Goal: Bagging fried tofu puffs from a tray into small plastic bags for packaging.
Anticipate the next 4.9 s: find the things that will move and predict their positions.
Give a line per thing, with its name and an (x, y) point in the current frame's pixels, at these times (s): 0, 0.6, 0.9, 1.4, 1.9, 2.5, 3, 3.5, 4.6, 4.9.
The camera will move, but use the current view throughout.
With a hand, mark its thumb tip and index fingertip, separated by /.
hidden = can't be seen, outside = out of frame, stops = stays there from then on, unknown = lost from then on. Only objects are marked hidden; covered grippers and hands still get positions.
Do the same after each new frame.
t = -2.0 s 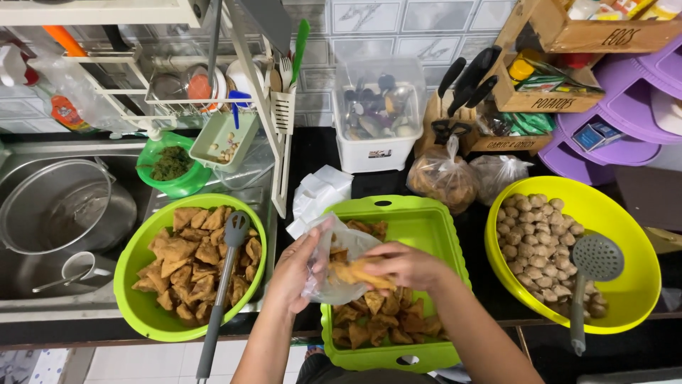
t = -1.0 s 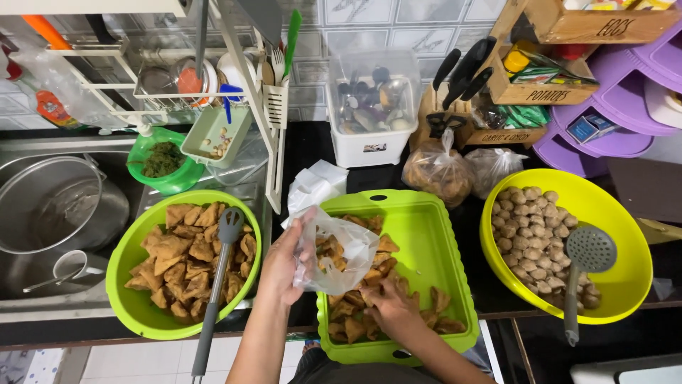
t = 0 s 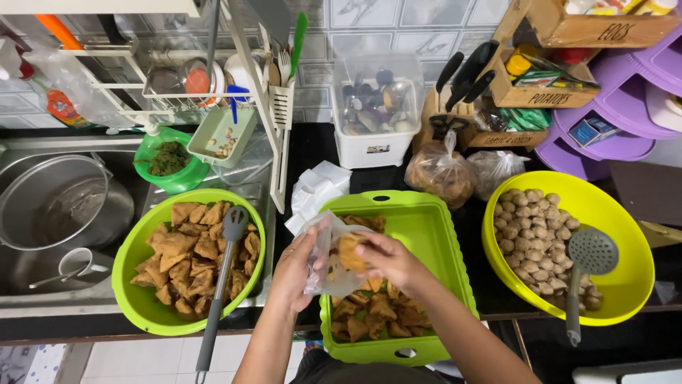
clear plastic bag: (331, 257) (338, 257) (338, 258) (338, 258) (338, 258) (334, 257) (335, 241) (349, 249) (354, 256) (351, 255)
handful of fried tofu puffs: hidden (381, 274) (378, 272) (385, 261) (416, 248) (351, 250) hidden hidden hidden hidden
handful of fried tofu puffs: hidden hidden hidden hidden hidden hidden hidden (400, 285) (430, 244) (391, 257)
left hand: (312, 226)/(328, 221) (302, 224)/(317, 217) (303, 225)/(318, 218) (301, 228)/(317, 220) (305, 226)/(321, 220) (313, 227)/(327, 221) (298, 217)/(308, 227) (304, 213)/(319, 209) (317, 222)/(331, 217) (324, 224)/(336, 218)
right hand: (354, 248)/(353, 233) (369, 293)/(372, 258) (367, 294)/(375, 255) (380, 284)/(383, 249) (440, 254)/(425, 239) (345, 259)/(341, 235) (373, 239)/(364, 199) (424, 300)/(396, 281) (447, 232)/(419, 227) (408, 245)/(374, 241)

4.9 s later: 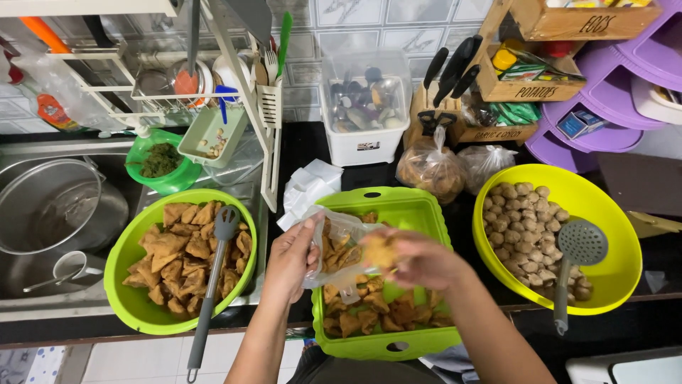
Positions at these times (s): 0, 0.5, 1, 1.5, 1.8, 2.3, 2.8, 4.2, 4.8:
clear plastic bag: (339, 251) (330, 246) (336, 245) (333, 246) (335, 245) (332, 247) (330, 252) (309, 242) (322, 240)
handful of fried tofu puffs: hidden (404, 311) (403, 311) (406, 288) (387, 298) (399, 285) (378, 277) (342, 250) hidden
left hand: (311, 220)/(324, 214) (296, 216)/(310, 210) (293, 211)/(303, 201) (292, 214)/(302, 203) (294, 215)/(303, 203) (292, 218)/(302, 206) (307, 226)/(316, 213) (307, 230)/(320, 224) (286, 216)/(299, 207)
right hand: (394, 239)/(362, 237) (379, 250)/(356, 238) (390, 336)/(392, 298) (409, 298)/(397, 289) (373, 307)/(386, 305) (398, 270)/(383, 277) (385, 264)/(358, 274) (346, 221)/(328, 241) (355, 240)/(345, 239)

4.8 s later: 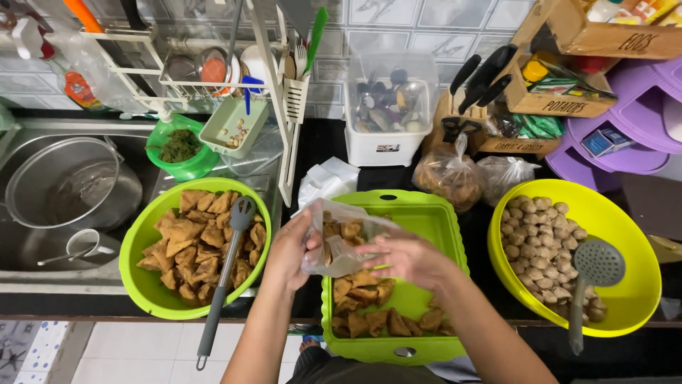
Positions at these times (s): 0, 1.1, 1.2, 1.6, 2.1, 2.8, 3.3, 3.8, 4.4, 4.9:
clear plastic bag: (341, 238) (349, 240) (350, 239) (355, 239) (349, 236) (338, 238) (338, 242) (343, 229) (341, 228) (346, 236)
handful of fried tofu puffs: (365, 287) (379, 283) (394, 276) (433, 277) (373, 271) (363, 251) (350, 247) hidden hidden hidden
fried tofu puff: hidden hidden hidden hidden hidden (398, 232) (398, 232) (393, 232) (390, 233) (393, 218)
left hand: (307, 211)/(320, 203) (306, 207)/(324, 202) (308, 206)/(326, 201) (315, 208)/(330, 201) (321, 216)/(334, 209) (322, 216)/(336, 216) (317, 216)/(331, 213) (300, 197)/(315, 198) (306, 204)/(321, 202) (317, 214)/(330, 209)
right hand: (375, 240)/(363, 238) (375, 297)/(384, 284) (385, 289)/(396, 259) (458, 275)/(434, 259) (391, 265)/(359, 263) (372, 237)/(347, 238) (367, 231)/(353, 232) (388, 222)/(385, 192) (394, 250)/(393, 223) (394, 229)/(396, 201)

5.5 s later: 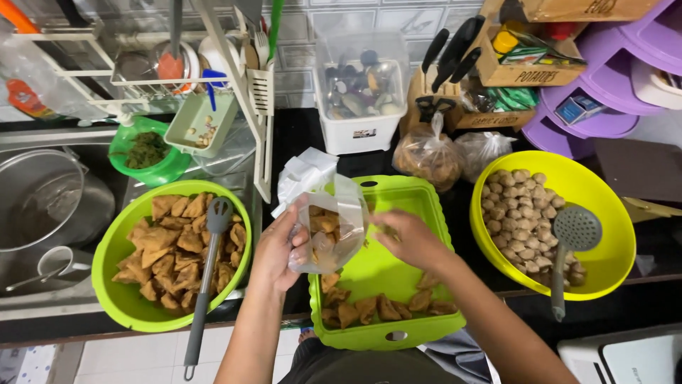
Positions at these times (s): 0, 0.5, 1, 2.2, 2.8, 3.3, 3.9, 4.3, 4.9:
handful of fried tofu puffs: (423, 293) (421, 298) (426, 261) hidden hidden hidden hidden hidden hidden
handful of fried tofu puffs: (382, 309) (382, 309) (382, 309) (382, 309) (381, 304) (402, 276) (356, 239) (336, 225) hidden
left hand: (293, 208)/(305, 198) (299, 203)/(311, 192) (306, 209)/(317, 200) (297, 192)/(305, 182) (308, 198)/(312, 185) (309, 200)/(313, 186) (313, 205)/(322, 197) (304, 204)/(314, 196) (286, 191)/(290, 178)
right hand: (376, 236)/(369, 220) (432, 301)/(417, 286) (414, 276)/(412, 261) (370, 295)/(364, 301) (364, 319)/(374, 306) (396, 265)/(385, 259) (356, 217)/(333, 225) (340, 203)/(339, 215) (375, 206)/(376, 196)

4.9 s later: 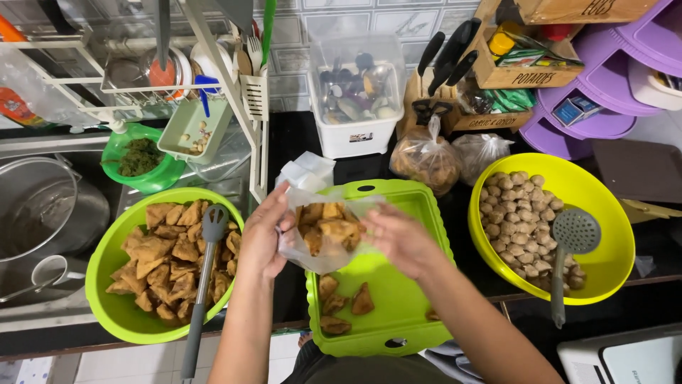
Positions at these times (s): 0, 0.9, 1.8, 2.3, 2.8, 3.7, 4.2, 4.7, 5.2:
clear plastic bag: (325, 229) (363, 225) (326, 270) (414, 283) (406, 287) (410, 277) (408, 278) (408, 276) (397, 282)
handful of fried tofu puffs: (433, 315) (433, 312) (361, 292) (502, 234) (392, 286) hidden hidden hidden hidden
handful of fried tofu puffs: (331, 306) (331, 306) (331, 306) (331, 306) (331, 306) (328, 317) (329, 313) (332, 317) (392, 289)
left hand: (280, 199)/(284, 184) (330, 183)/(334, 164) (279, 248)/(287, 225) (390, 255)/(395, 235) (385, 274)/(374, 218) (400, 244)/(401, 203) (398, 244)/(400, 205) (380, 262)/(387, 225) (365, 274)/(356, 216)
right hand: (371, 213)/(372, 201) (431, 319)/(438, 308) (363, 305)/(354, 298) (496, 241)/(503, 219) (399, 304)/(382, 275) (325, 338)/(326, 323) (326, 321)/(321, 288) (336, 332)/(318, 307) (397, 280)/(381, 271)

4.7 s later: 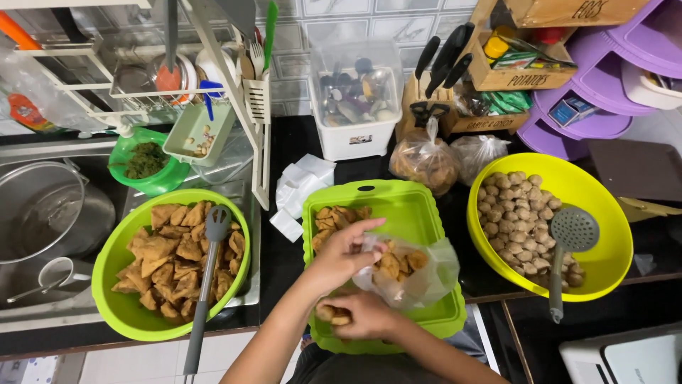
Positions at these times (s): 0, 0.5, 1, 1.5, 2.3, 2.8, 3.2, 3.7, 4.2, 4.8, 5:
clear plastic bag: (407, 270) (396, 276) (394, 277) (389, 277) (401, 274) (398, 276) (394, 283) stops
handful of fried tofu puffs: (334, 314) (393, 284) (390, 272) hidden hidden hidden hidden hidden hidden hidden hidden
left hand: (380, 256)/(386, 220) (365, 268)/(356, 211) (372, 271)/(365, 216) (354, 285)/(351, 237) (385, 270)/(389, 258) (406, 264)/(400, 225) (401, 261)/(399, 255) (399, 273)/(398, 273) (394, 263)/(395, 263) stops
right hand: (337, 328)/(319, 304) (396, 275)/(381, 267) (409, 285)/(405, 254) (422, 293)/(437, 295) (428, 269)/(428, 267) (413, 258)/(409, 235) (403, 270)/(394, 245) (411, 247)/(401, 244) (390, 273)/(384, 264) (399, 294)/(393, 273) (391, 290)/(398, 280)

